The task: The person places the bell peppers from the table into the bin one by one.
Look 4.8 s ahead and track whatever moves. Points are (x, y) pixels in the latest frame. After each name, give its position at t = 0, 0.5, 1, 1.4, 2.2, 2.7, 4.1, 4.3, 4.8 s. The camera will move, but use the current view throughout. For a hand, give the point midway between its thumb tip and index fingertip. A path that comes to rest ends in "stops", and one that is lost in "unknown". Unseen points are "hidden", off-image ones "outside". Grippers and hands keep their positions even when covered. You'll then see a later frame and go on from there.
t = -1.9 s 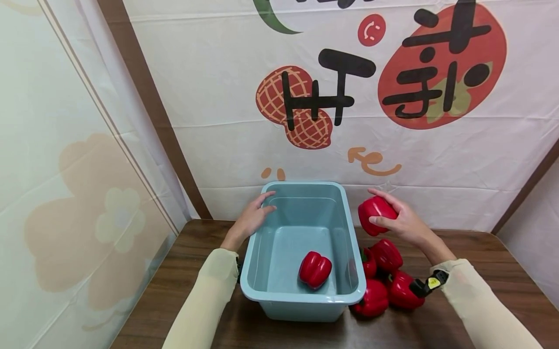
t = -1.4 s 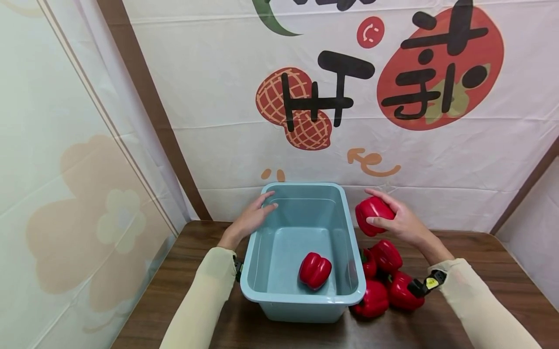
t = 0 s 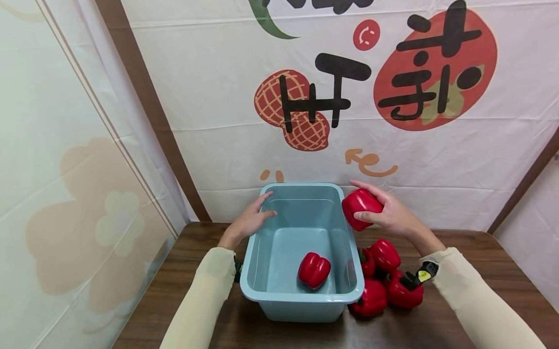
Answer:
red bell pepper: (362, 209) (354, 209) (348, 212) (345, 214) (338, 220) (333, 226) (329, 234) (327, 235) (325, 238)
right hand: (343, 199) (334, 201) (326, 205) (321, 207) (313, 215) (308, 220) (303, 229) stops

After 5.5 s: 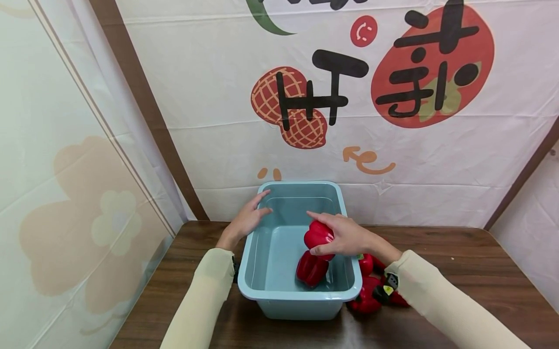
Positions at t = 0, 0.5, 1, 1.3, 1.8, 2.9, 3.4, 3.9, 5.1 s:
red bell pepper: (320, 239) (305, 282) stops
right hand: (298, 231) (297, 231) (296, 230) (296, 229) (298, 226) (322, 212) (345, 217) (363, 225) (380, 257)

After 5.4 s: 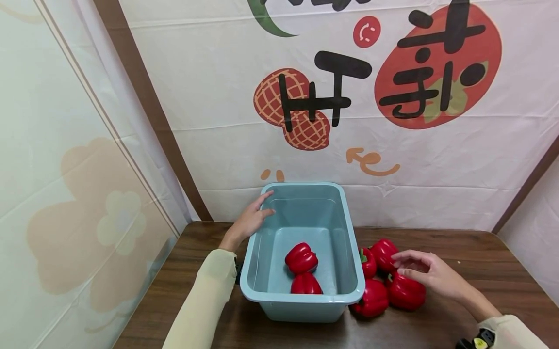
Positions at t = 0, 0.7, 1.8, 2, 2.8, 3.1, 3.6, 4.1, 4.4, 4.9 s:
right hand: (385, 265) (384, 272) (378, 279) (377, 279) (378, 277) (378, 277) (377, 277) (377, 277) (380, 276) (383, 271)

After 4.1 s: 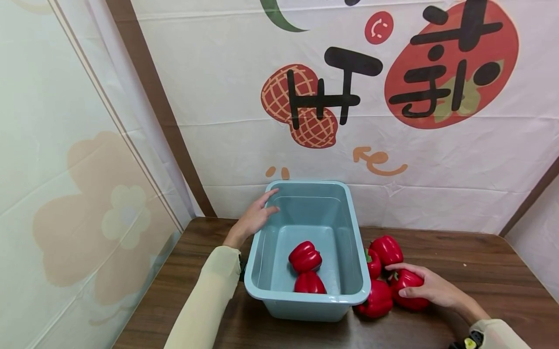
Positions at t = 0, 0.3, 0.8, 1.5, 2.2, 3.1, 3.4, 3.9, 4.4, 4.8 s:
red bell pepper: (410, 290) (412, 288) (415, 283) (420, 276) (422, 269) (424, 263) (424, 262) (424, 261) (421, 256) (419, 250)
right hand: (382, 278) (385, 276) (389, 272) (392, 265) (394, 258) (396, 252) (396, 251) (394, 249) (392, 247) (390, 241)

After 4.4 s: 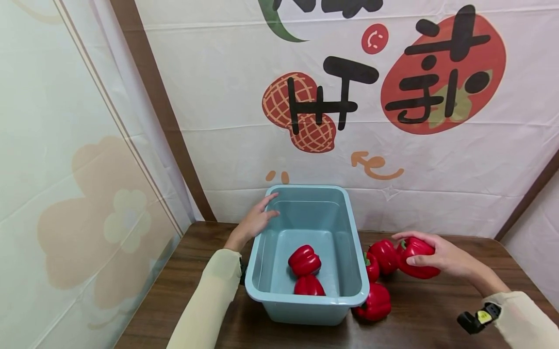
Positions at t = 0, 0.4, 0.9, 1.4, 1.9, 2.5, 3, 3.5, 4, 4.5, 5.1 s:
red bell pepper: (418, 257) (416, 251) (415, 249) (413, 245) (410, 242) (406, 238) (403, 236) (399, 232) (391, 230) (384, 226) (374, 223)
right hand: (390, 248) (388, 243) (386, 242) (384, 236) (382, 233) (378, 231) (375, 229) (371, 226) (364, 224) (357, 222) (346, 219)

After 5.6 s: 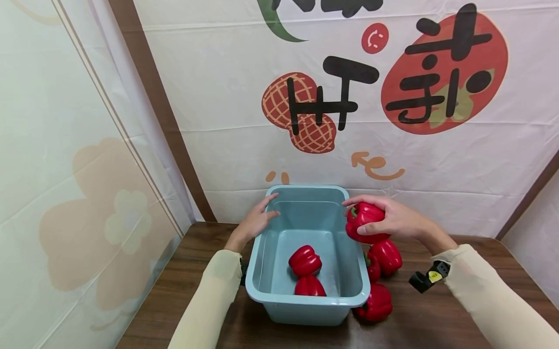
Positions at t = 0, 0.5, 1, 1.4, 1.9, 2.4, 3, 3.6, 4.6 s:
red bell pepper: (368, 223) (361, 224) (354, 224) (347, 228) (340, 235) (334, 240) (331, 245) stops
right hand: (341, 220) (333, 220) (327, 221) (320, 225) (312, 232) (307, 238) (304, 245) stops

